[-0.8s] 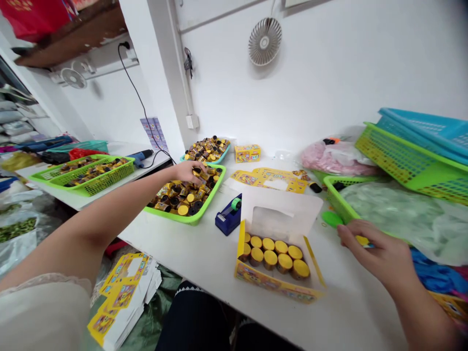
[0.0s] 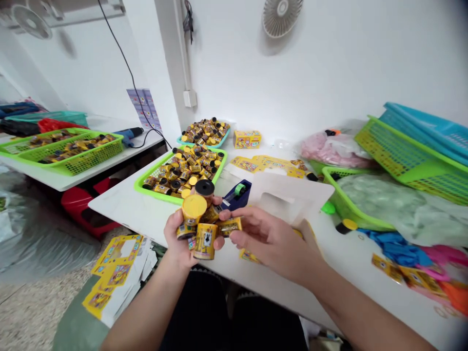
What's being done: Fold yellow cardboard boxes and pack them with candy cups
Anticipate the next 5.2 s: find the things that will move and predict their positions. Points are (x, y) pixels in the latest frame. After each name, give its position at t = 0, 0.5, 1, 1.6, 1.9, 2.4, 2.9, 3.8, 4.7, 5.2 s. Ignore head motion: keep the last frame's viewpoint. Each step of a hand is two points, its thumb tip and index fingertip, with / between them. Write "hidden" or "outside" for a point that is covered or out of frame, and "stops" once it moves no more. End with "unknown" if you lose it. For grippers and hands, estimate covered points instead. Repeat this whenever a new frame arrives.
handful of yellow candy cups: (200, 220) (203, 222) (227, 239) (219, 228) (233, 234) (220, 224) (235, 236) (229, 243) (227, 248) (225, 244)
left hand: (185, 210)/(209, 189) (191, 211)/(208, 198) (224, 227)/(227, 211) (212, 214)/(222, 207) (230, 226)/(226, 206) (216, 214)/(218, 200) (236, 231)/(233, 212) (234, 238)/(236, 207) (230, 227)/(234, 234) (227, 221)/(231, 224)
right hand: (229, 235)/(224, 220) (261, 241)/(253, 235) (234, 240)/(226, 217) (270, 250)/(261, 242) (246, 230)/(246, 225) (284, 243)/(272, 226) (264, 233)/(256, 209) (282, 242)/(292, 245) unknown

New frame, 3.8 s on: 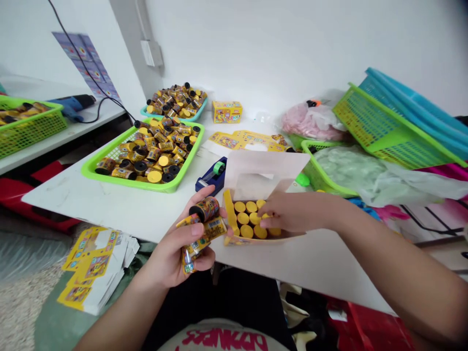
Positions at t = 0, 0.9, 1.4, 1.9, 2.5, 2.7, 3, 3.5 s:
handful of yellow candy cups: (200, 232) (198, 238) (194, 234) (216, 224) (271, 202) hidden hidden hidden
left hand: (206, 226)/(210, 188) (201, 214)/(207, 220) (196, 207)/(203, 209) (218, 183)/(226, 201) (274, 216)/(276, 200) (269, 206)/(277, 197) (271, 200)/(283, 187) (239, 196)/(239, 166)

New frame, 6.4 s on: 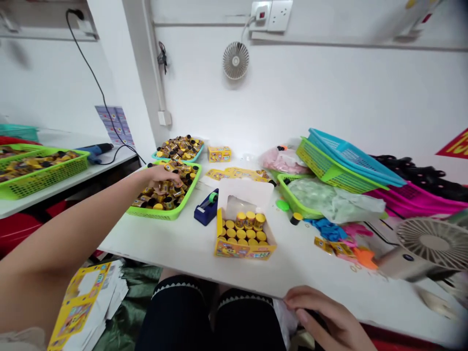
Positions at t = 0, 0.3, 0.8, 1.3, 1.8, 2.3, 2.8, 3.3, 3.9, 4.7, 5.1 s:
handful of yellow candy cups: (167, 183) (159, 179) (170, 180) (165, 179) (163, 188) (182, 195) (187, 199) (176, 233) (182, 234) (178, 239) (190, 238)
yellow candy cup: hidden hidden hidden hidden hidden (174, 243) (205, 230) (231, 219) hidden hidden hidden
yellow candy cup: hidden hidden hidden hidden hidden hidden (205, 221) (205, 221) (215, 220) (228, 220) hidden
left hand: (182, 184)/(178, 180) (168, 170)/(168, 166) (167, 170)/(171, 166) (169, 168)/(171, 166) (164, 177)/(167, 171) (183, 189)/(189, 186) (187, 196)/(191, 183) (183, 240)/(187, 222) (192, 246)/(193, 228) (186, 250)/(187, 232) (193, 253)/(200, 230)
right hand: (297, 311)/(287, 307) (255, 289)/(246, 292) (170, 194)/(183, 168) (170, 179)/(166, 166) (233, 221)/(228, 212) (230, 222)/(226, 214) (173, 268)/(175, 256) (230, 225)/(227, 214) (204, 224)/(205, 229) (226, 229)/(233, 222) (215, 231)/(211, 214)

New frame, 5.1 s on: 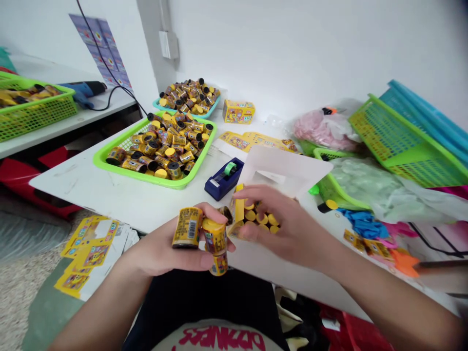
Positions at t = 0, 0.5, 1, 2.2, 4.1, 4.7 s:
handful of yellow candy cups: (203, 234) (223, 222) (221, 218) (282, 190) hidden hidden
left hand: (209, 263)/(219, 223) (227, 240)/(238, 195) (235, 239)/(236, 198) (296, 209)/(291, 189) (177, 176)/(185, 160) (179, 171)/(184, 159)
right hand: (239, 225)/(235, 199) (268, 205)/(258, 194) (255, 218)/(251, 214) (275, 216)/(279, 203) (337, 195)/(341, 195) (322, 199)/(322, 201)

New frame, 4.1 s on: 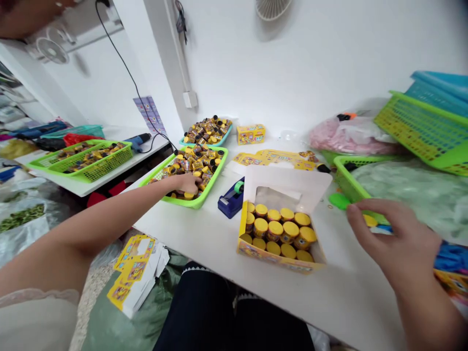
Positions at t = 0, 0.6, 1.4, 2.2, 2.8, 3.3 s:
handful of yellow candy cups: hidden (196, 186) hidden (213, 219) (233, 226) (227, 231)
right hand: (352, 207)/(356, 207) (335, 212)/(338, 215) (326, 208)/(331, 206) (266, 229)/(264, 211) (245, 247)/(247, 218) (267, 240)/(274, 243)

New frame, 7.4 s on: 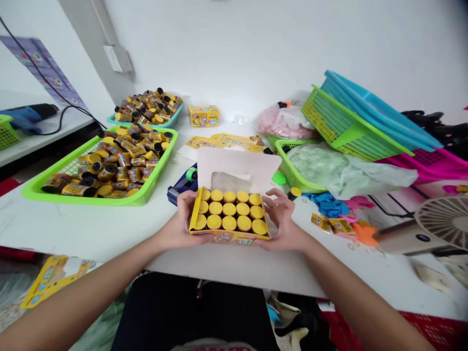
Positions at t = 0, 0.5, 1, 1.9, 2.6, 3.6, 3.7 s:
yellow cardboard display box: (230, 214) (238, 211) (238, 216) stops
left hand: (214, 238)/(202, 198) (207, 240)/(212, 196) (211, 229)/(213, 207) (223, 228)/(224, 217) (222, 229)/(223, 219) (215, 234)/(223, 235) (200, 210)/(205, 198)
right hand: (257, 240)/(274, 203) (267, 242)/(267, 208) (271, 252)/(264, 219) (268, 233)/(264, 216) (266, 233)/(261, 217) (254, 236)/(254, 232) (254, 234)/(253, 229)

